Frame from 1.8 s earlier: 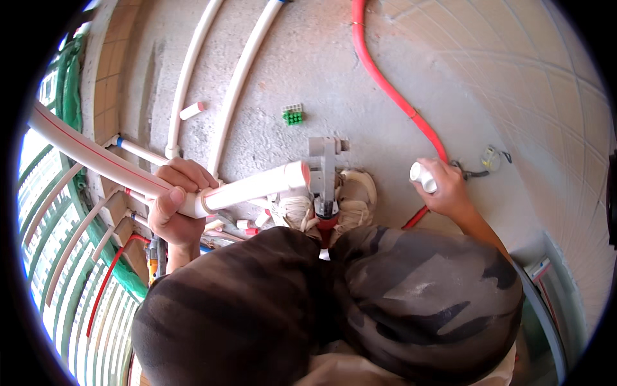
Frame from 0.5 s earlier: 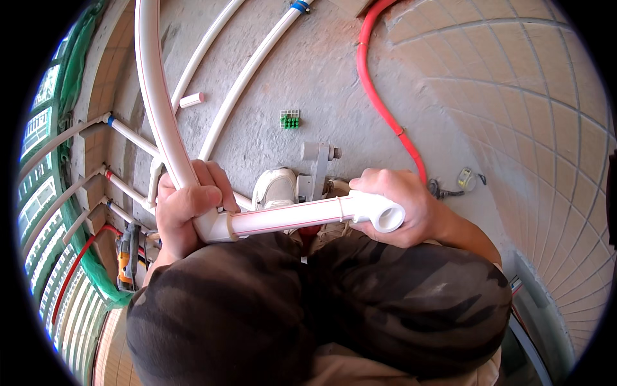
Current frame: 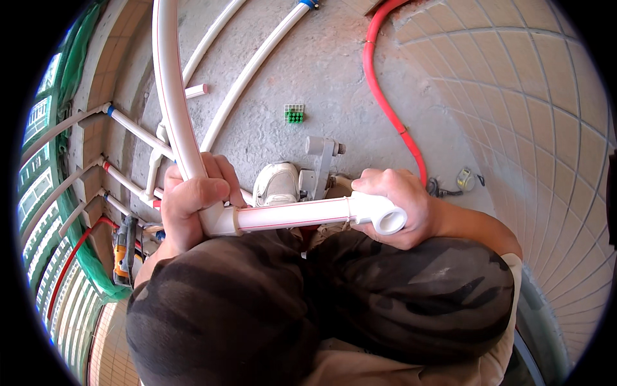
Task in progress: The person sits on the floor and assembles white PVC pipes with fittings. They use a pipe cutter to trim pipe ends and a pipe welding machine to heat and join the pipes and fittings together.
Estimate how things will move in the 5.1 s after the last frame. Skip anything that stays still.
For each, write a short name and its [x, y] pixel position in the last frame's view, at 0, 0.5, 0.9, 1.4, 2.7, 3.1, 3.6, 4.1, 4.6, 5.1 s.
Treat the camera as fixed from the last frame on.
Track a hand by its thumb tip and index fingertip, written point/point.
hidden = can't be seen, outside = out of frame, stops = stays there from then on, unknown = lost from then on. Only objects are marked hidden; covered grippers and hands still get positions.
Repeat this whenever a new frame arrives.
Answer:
white bent pipe assembly: [175, 111] [169, 110] [165, 109] [54, 127] [177, 126] [184, 125] [228, 223] [270, 315] [279, 338] [274, 314]
white elbow fitting: [380, 212] [375, 213] [375, 214] outside [351, 27] [358, 27] [416, 34] [456, 65] [462, 70] [505, 43]
left hand: [218, 185]/[212, 199] [214, 187]/[212, 199] [214, 189]/[213, 203] [155, 180]/[202, 152] [305, 126]/[366, 92] [329, 123]/[384, 92] [376, 267]/[417, 200] [380, 333]/[435, 269] [390, 345]/[442, 286] [361, 299]/[401, 252]
right hand: [358, 230]/[358, 189] [351, 225]/[356, 188] [350, 227]/[355, 190] outside outside/[338, 28] outside/[346, 24] outside/[399, 32] [496, 21]/[436, 62] [505, 28]/[443, 70] unknown

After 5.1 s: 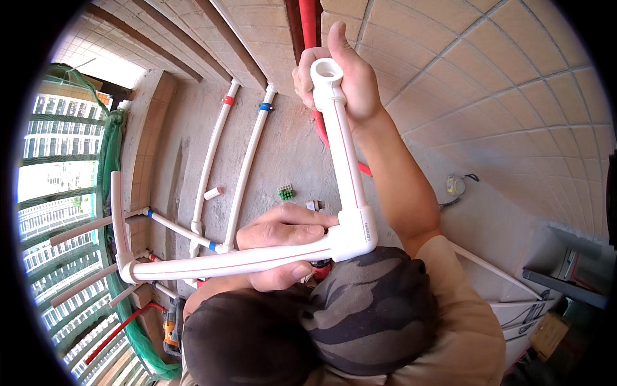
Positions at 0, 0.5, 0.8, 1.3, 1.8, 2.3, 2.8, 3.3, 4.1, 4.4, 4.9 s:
white bent pipe assembly: [234, 262] [234, 266] [235, 269] [211, 219] [213, 213] [217, 211] [174, 237] [118, 172] [115, 265] [123, 250] [138, 295]
white elbow fitting: [327, 79] [332, 84] [331, 92] [302, 131] [308, 144] [312, 146] [300, 116] [271, 147] [229, 72] [239, 62] [180, 82]
left hand: [303, 272]/[320, 235] [305, 278]/[324, 240] [306, 280]/[321, 240] [261, 215]/[285, 192] [272, 194]/[289, 184] [274, 194]/[292, 185] [265, 233]/[265, 208] [174, 181]/[171, 182] [180, 257]/[193, 254] [190, 238]/[209, 231] [129, 284]/[162, 298]
right hand: [344, 25]/[312, 88] [348, 28]/[315, 91] [347, 38]/[317, 98] [309, 94]/[293, 130] [309, 114]/[301, 147] [311, 116]/[304, 149] [306, 87]/[283, 113] [266, 131]/[261, 143] [228, 5]/[202, 74] [237, 1]/[215, 70] [164, 34]/[162, 92]

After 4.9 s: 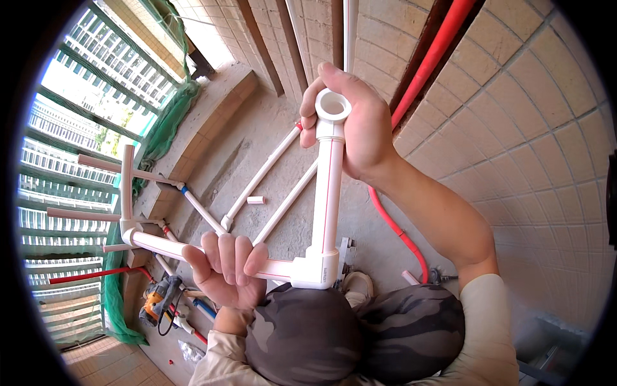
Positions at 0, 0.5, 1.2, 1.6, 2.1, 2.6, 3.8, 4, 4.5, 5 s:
white bent pipe assembly: [207, 257] [208, 261] [215, 255] [212, 254] [259, 216] [279, 164] [300, 210] [302, 207] [237, 209] [218, 181]
white elbow fitting: [333, 112] [341, 131] [346, 131] [341, 131] [290, 93] [247, 90] [272, 134] [276, 132] [330, 91] [327, 111]
left hand: [181, 243]/[212, 270] [195, 244]/[221, 274] [201, 240]/[224, 269] [203, 240]/[222, 267] [240, 200]/[262, 211] [338, 207]/[301, 185] [331, 240]/[320, 239] [332, 240]/[320, 236] [307, 216]/[284, 184] [311, 180]/[281, 157]
right hand: [334, 66]/[313, 109] [342, 88]/[325, 126] [347, 93]/[328, 127] [346, 90]/[327, 126] [262, 42]/[250, 96] [200, 61]/[220, 95] [226, 121]/[251, 143] [230, 111]/[252, 140] [322, 67]/[316, 90] [320, 93]/[314, 110]

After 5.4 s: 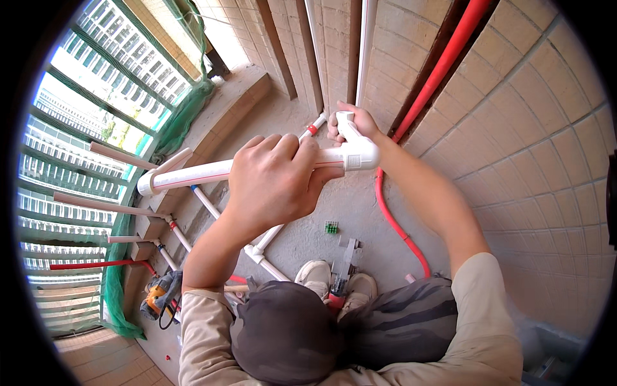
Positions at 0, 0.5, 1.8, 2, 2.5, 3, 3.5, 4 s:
white bent pipe assembly: [246, 168] [253, 171] [256, 170] [259, 170] [260, 169] [283, 221] [243, 229] [239, 242]
white elbow fitting: [345, 121] [351, 131] [354, 131] [355, 132] [356, 132] [369, 109] [357, 139] [351, 155]
left hand: [337, 174]/[311, 155] [341, 177]/[315, 167] unknown
right hand: [339, 102]/[334, 120] [342, 115]/[340, 133] [344, 117]/[343, 134] [345, 118]/[344, 135] [346, 118]/[345, 136] [356, 85]/[358, 116] [335, 107]/[341, 143] [324, 116]/[327, 161]

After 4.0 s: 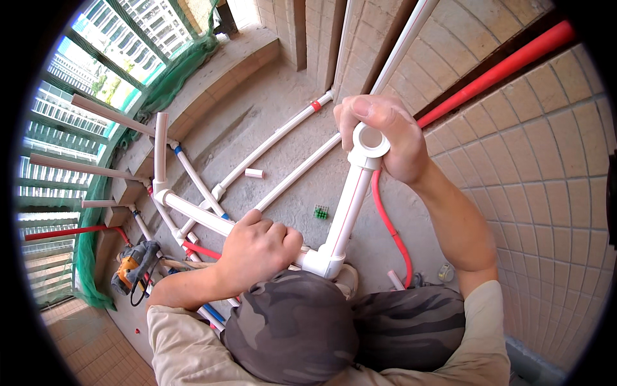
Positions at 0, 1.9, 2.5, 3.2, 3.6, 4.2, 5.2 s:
white bent pipe assembly: [231, 230] [215, 232] [199, 242] stops
white elbow fitting: [369, 145] [161, 182] [171, 189] stops
short white pipe piece: [255, 173] [252, 170] [255, 163] [273, 174] [285, 157] [284, 162] [302, 154]
short white pipe piece: hidden [262, 278] [262, 278] [254, 289] [223, 295] [217, 293] [214, 291]
left hand: [284, 253]/[282, 243] [184, 225]/[185, 233] [216, 258]/[210, 255] [260, 292]/[252, 292] [228, 294]/[218, 284] [211, 292]/[213, 284] [208, 292]/[211, 285]
right hand: [367, 100]/[353, 150] [260, 165]/[266, 158] [254, 162]/[256, 158] [269, 171]/[273, 171] [282, 160]/[278, 159] [278, 160]/[273, 163] [290, 159]/[283, 158]

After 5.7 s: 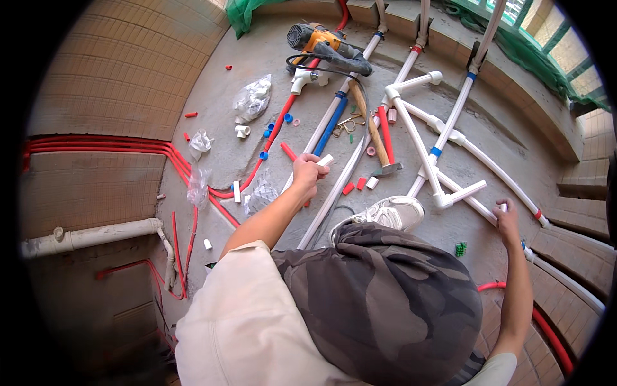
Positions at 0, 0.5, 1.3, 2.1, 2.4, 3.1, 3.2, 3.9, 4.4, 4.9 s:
short white pipe piece: [503, 207] [504, 210] [495, 205] [473, 170] [492, 191] stops
short white pipe piece: [324, 161] [253, 152] hidden [492, 175] [535, 183] hidden hidden hidden [521, 178] [538, 207]
white threaded pipe fitting: [242, 131] [242, 131] [242, 139] [463, 206] [493, 209] [391, 155] [390, 157] [414, 148] [407, 182] [454, 76]
left hand: [324, 165]/[318, 162] [262, 151]/[256, 153] [244, 139]/[239, 139] [469, 197]/[472, 191] [496, 192]/[507, 186] [387, 139]/[393, 136] [387, 141]/[392, 137] [407, 109]/[412, 98] [393, 188]/[410, 182] [447, 72]/[456, 77]
right hand: [496, 201]/[498, 205] [496, 204]/[495, 208] [491, 196]/[497, 200] [489, 191]/[496, 162] [533, 188]/[540, 174] unknown

